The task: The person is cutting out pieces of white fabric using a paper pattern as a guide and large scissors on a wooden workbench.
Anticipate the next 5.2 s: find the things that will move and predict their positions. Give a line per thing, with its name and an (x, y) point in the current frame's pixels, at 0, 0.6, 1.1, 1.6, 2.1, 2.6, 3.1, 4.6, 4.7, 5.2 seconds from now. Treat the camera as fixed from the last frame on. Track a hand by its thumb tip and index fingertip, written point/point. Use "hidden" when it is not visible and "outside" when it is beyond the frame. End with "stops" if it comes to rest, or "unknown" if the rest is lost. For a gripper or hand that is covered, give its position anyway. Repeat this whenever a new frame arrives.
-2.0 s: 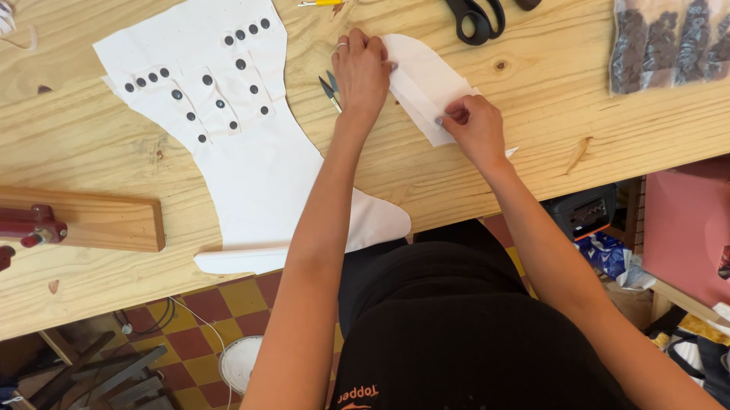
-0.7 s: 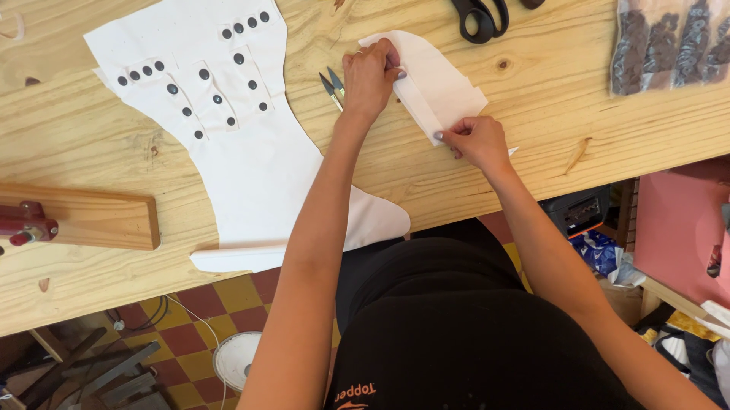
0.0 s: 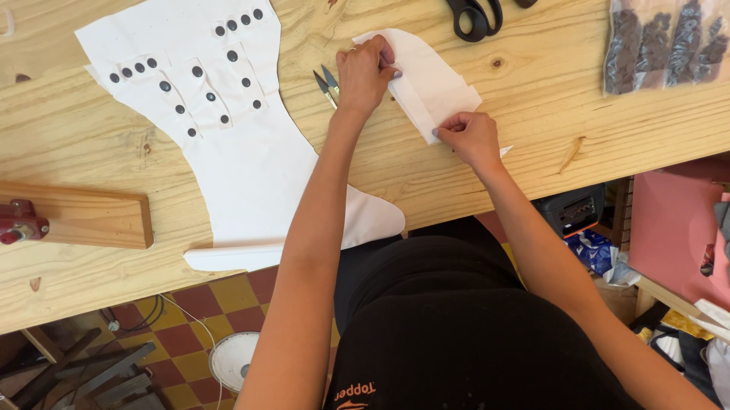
large black-handled scissors: (470, 13) (470, 13) outside outside (487, 25) (506, 191) (503, 213) (478, 195) (477, 196) (480, 190)
white pattern strip: (415, 105) (413, 103) (423, 119) (422, 118) (429, 124) (396, 91) (429, 134) (418, 123) stops
left hand: (393, 74)/(388, 63) (360, 56)/(371, 44) (391, 96)/(400, 91) (385, 100)/(406, 97) (390, 114)/(421, 97) (436, 152)/(440, 126) (420, 129)/(433, 107) (431, 130)/(398, 93) stops
right hand: (435, 131)/(441, 134) (490, 49)/(489, 41) (475, 26)/outside (474, 20)/outside (501, 54)/(490, 40) (496, 220)/(498, 200) (491, 238)/(491, 222) (469, 213)/(475, 222) (467, 214)/(481, 225) (484, 206)/(475, 210)

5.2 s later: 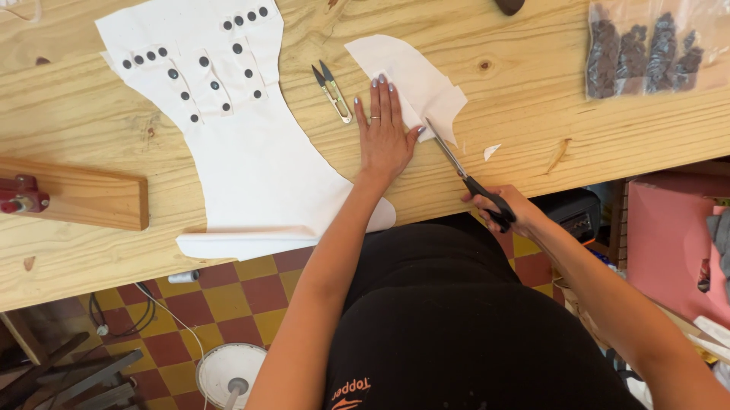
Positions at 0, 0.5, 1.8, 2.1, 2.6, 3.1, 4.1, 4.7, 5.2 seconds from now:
large black-handled scissors: (468, 180) (458, 170) (446, 156) (446, 153) (440, 146) (437, 145) (431, 134) (458, 89) (454, 63)
right hand: (472, 197)/(464, 202) (454, 187)/(462, 195) (441, 176)/(455, 185) (442, 175)/(453, 181) (435, 166)/(453, 172) (433, 168)/(448, 173) (429, 153)/(446, 162) (471, 110)/(480, 106) (475, 82)/(480, 74)

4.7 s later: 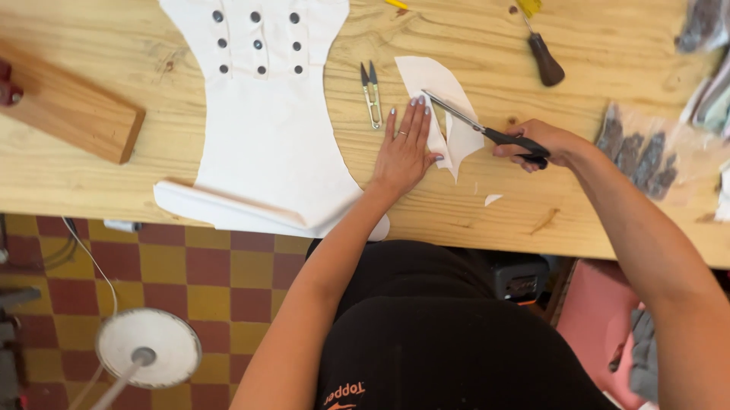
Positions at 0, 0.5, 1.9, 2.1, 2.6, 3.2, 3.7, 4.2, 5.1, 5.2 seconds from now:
large black-handled scissors: (488, 132) (491, 109) (496, 79) (492, 80) (495, 78) (494, 69) (494, 63) (527, 183) (475, 232) (474, 233)
white pattern strip: (436, 134) (436, 134) (436, 134) (436, 134) (436, 134) (436, 134) (436, 134) (432, 139) (404, 155) (402, 155)
left hand: (446, 155)/(430, 110) (449, 153)/(431, 106) (446, 149)/(428, 106) (446, 149)/(428, 106) (447, 148)/(429, 106) (446, 148)/(428, 106) (446, 148)/(427, 104) (419, 101)/(415, 94) (430, 162)/(432, 150) (429, 162)/(430, 156)
right hand: (494, 155)/(502, 154) (504, 131)/(510, 126) (523, 93)/(516, 91) (525, 80)/(512, 90) (526, 79)/(522, 87) (523, 69)/(515, 72) (529, 73)/(527, 76) (522, 207)/(520, 198) (467, 250)/(466, 254) (466, 249)/(463, 255)

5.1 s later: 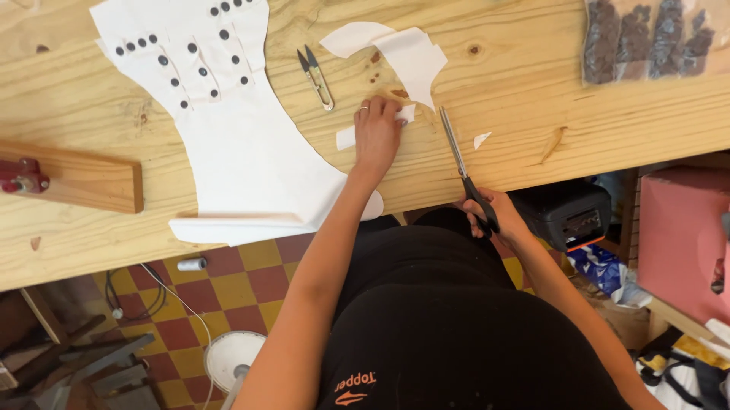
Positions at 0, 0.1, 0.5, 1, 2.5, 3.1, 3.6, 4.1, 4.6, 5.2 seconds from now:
large black-handled scissors: (467, 180) (466, 182) (449, 190) (431, 182) (500, 122) (495, 125) (491, 123) (491, 123) (491, 120) (503, 150)
white pattern strip: (375, 126) (375, 127) (386, 118) (376, 122) (341, 101) (320, 79) stops
white fabric strip: hidden hidden hidden hidden (371, 129) (382, 131) (333, 155) (367, 153) stops
left hand: (400, 124)/(396, 112) (402, 124)/(398, 118) (376, 116)/(371, 87) (395, 114)/(385, 106) (333, 111)/(335, 99) (390, 139)/(389, 129) (346, 156)/(341, 135) (351, 150)/(345, 132) (355, 164)/(353, 162) (392, 173)/(390, 171)
right hand: (458, 200)/(463, 205) (457, 200)/(461, 207) (446, 207)/(446, 214) (421, 200)/(425, 207) (486, 153)/(511, 137) (496, 162)/(516, 125) (391, 161)/(393, 153) (380, 163)/(385, 163) (486, 153)/(489, 135) (503, 178)/(504, 148)

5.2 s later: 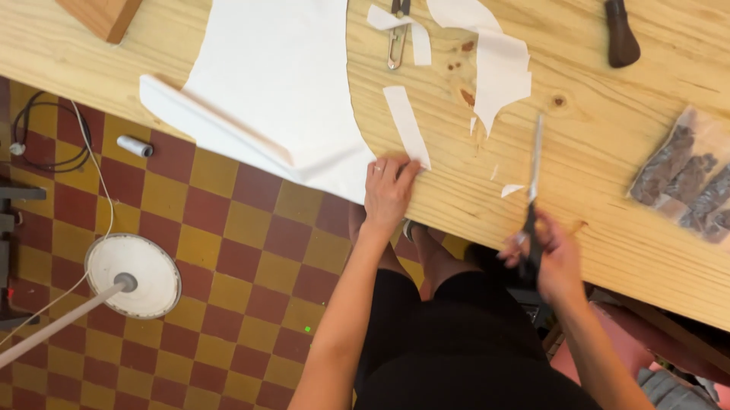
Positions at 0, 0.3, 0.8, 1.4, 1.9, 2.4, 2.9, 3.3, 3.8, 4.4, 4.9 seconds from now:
large black-handled scissors: (532, 211) (462, 248) (460, 225) (468, 203) (460, 219) (454, 210) (454, 207) (453, 212) (448, 205) stops
white fabric strip: (407, 126) (409, 127) (415, 129) (409, 126) (401, 103) (395, 104) stops
left hand: (418, 168)/(418, 165) (422, 166)/(419, 164) (410, 150)/(407, 138) (397, 87)/(386, 76) (392, 85)/(390, 81) (415, 143)/(411, 145) (419, 146)/(416, 147) (399, 143)/(401, 139) (393, 147)/(401, 137) (417, 151)/(418, 147) (416, 151)/(415, 148)
right hand: (517, 236)/(531, 209) (466, 279)/(454, 258) (456, 245)/(452, 235) (468, 221)/(459, 215) (456, 236)/(451, 232) (450, 224)/(448, 226) (448, 220)/(449, 231) (442, 226)/(452, 240) (438, 222)/(449, 233) stops

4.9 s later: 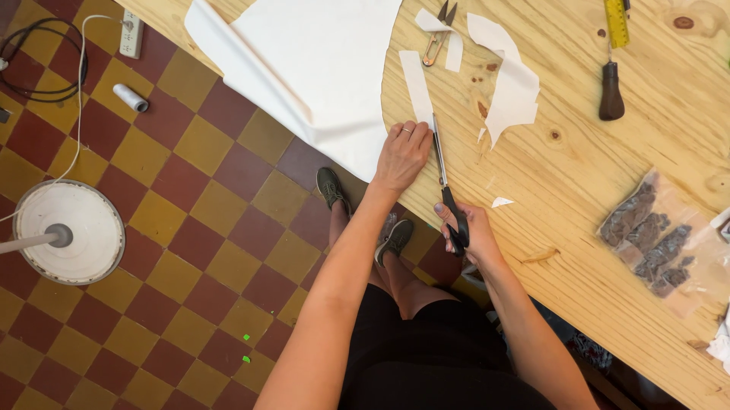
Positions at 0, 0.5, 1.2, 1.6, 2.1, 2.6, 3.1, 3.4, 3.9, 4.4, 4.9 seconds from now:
large black-handled scissors: (446, 190) (443, 192) (448, 181) (446, 173) (445, 171) (445, 172) (448, 171) (450, 169) (449, 176) (443, 157) (444, 154)
right hand: (433, 201)/(442, 221) (431, 204)/(437, 219) (442, 190)/(439, 204) (435, 181)/(441, 200) (434, 182)/(443, 201) (433, 186)/(443, 203) (443, 177)/(443, 198) (444, 177)/(444, 197) (442, 183)/(444, 202) (433, 165)/(437, 185) (435, 165)/(440, 183)

